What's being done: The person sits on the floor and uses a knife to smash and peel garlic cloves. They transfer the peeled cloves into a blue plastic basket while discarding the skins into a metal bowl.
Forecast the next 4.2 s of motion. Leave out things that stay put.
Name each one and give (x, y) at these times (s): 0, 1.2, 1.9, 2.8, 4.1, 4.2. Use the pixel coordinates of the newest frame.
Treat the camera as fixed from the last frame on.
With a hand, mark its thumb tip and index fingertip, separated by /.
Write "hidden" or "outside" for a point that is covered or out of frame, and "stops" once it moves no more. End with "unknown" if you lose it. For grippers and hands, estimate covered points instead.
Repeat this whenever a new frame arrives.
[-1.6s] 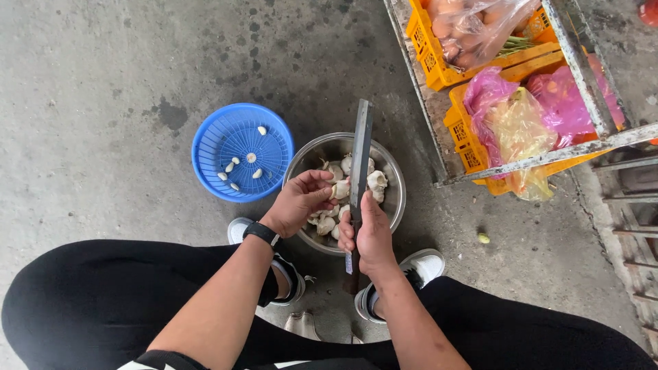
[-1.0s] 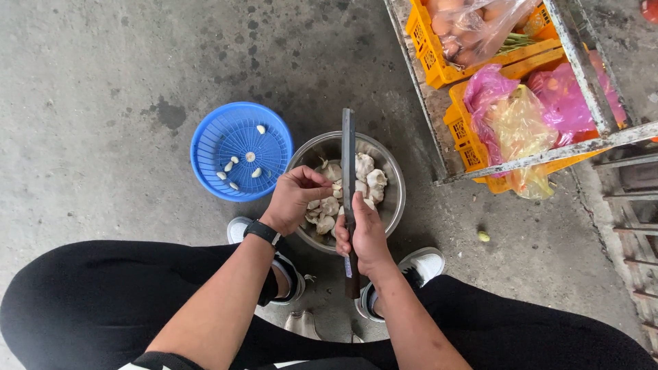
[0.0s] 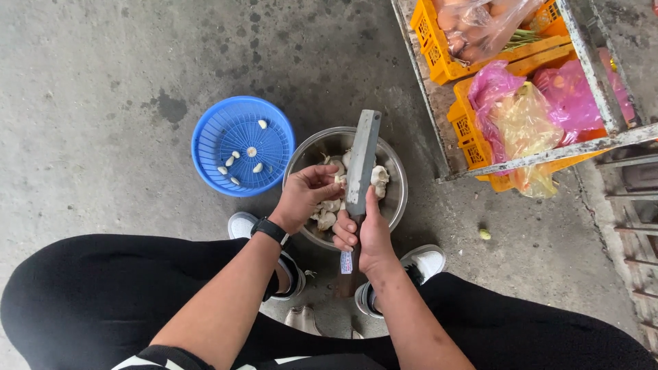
cleaver with wooden handle: (357, 197) (363, 204) (380, 185) (383, 192) stops
left hand: (344, 187)/(338, 170) (328, 177)/(324, 180) (353, 197)/(355, 200) (354, 195)/(351, 188) (361, 214)/(360, 193) (360, 207)/(358, 192)
right hand: (377, 183)/(358, 226) (375, 185)/(352, 193) (365, 189)/(372, 179) (361, 190)/(372, 191) stops

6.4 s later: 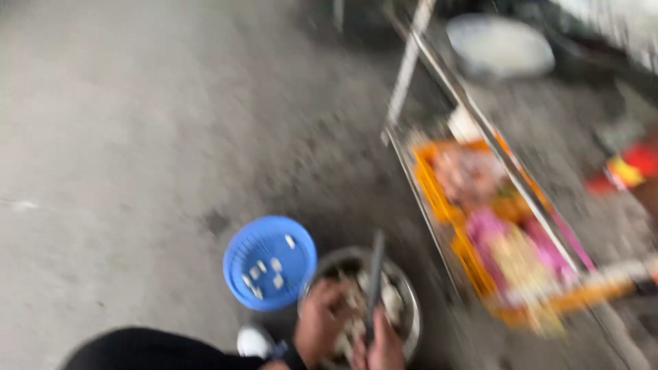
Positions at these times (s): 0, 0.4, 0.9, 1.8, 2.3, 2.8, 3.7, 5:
cleaver with wooden handle: (373, 303) (370, 319) (373, 326) (357, 320) (352, 313) (351, 313) (364, 315) (361, 318)
small garlic clove: hidden (354, 301) (344, 287) (348, 296) (346, 299) (344, 301) (352, 298) (350, 303)
left hand: (356, 310)/(354, 288) (353, 306)/(358, 297) (338, 291)/(346, 279) (343, 296)/(348, 286) (346, 297)/(349, 293) (348, 297)/(349, 293) (348, 297)/(351, 294) (350, 303)/(346, 296)
right hand: (381, 310)/(364, 351) (383, 307)/(351, 320) (380, 309)/(365, 335) (360, 315)/(359, 300) (354, 321)/(353, 302) (353, 323)/(352, 301) (371, 309)/(361, 332) (366, 313)/(354, 337)

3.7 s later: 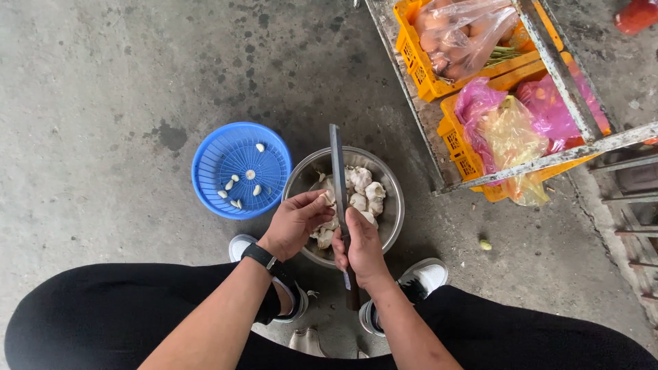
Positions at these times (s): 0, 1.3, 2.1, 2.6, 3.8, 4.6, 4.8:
cleaver with wooden handle: (342, 214) (340, 217) (352, 229) (366, 230) (370, 227) (367, 217) (365, 216)
small garlic clove: (328, 198) (326, 203) (298, 180) (281, 165) stops
left hand: (324, 197)/(328, 193) (328, 202)/(323, 196) (261, 175)/(253, 175) (332, 207)/(330, 208) (342, 210)/(335, 215) (358, 231)/(354, 221) (358, 235)/(354, 223)
right hand: (349, 206)/(341, 230) (344, 211)/(334, 235) (355, 209)/(350, 229) (375, 207)/(361, 221) (376, 204)/(364, 207) (360, 217)/(359, 205) (360, 220)/(357, 204)

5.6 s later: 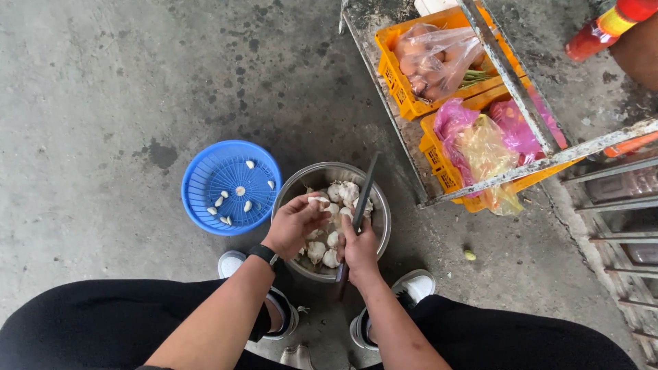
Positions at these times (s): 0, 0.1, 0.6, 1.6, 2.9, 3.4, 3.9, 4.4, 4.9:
cleaver with wooden handle: (356, 224) (354, 224) (333, 221) (339, 228) (345, 222) (348, 217) (357, 216) (338, 226) (336, 224)
garlic clove: (319, 200) (317, 200) (323, 212) (331, 207) (329, 204) (332, 206) (324, 207) (320, 206) (326, 209)
left hand: (318, 202)/(320, 196) (316, 200)/(319, 199) (320, 201)/(321, 208) (329, 204)/(325, 209) (330, 206)/(332, 203) (324, 201)/(329, 199) (321, 207)/(320, 197) (324, 210)/(320, 199) (331, 213)/(322, 204)
right hand: (345, 216)/(348, 219) (348, 214)/(345, 217) (341, 224)/(321, 223) (338, 221)/(334, 206) (363, 203)/(345, 242) (361, 204)/(342, 240) (370, 204)/(353, 230) (340, 218)/(336, 211) (339, 219)/(328, 235)

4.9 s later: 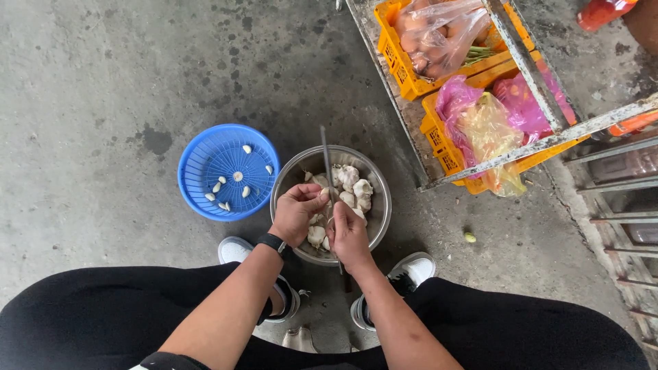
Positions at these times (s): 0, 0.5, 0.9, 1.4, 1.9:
left hand: (329, 196)/(320, 188) (324, 192)/(320, 185) (325, 193)/(323, 187) (316, 183)/(317, 182) (324, 197)/(322, 190)
right hand: (337, 202)/(327, 219) (343, 192)/(332, 233) (342, 192)/(333, 229) (351, 191)/(341, 225) (340, 199)/(322, 206)

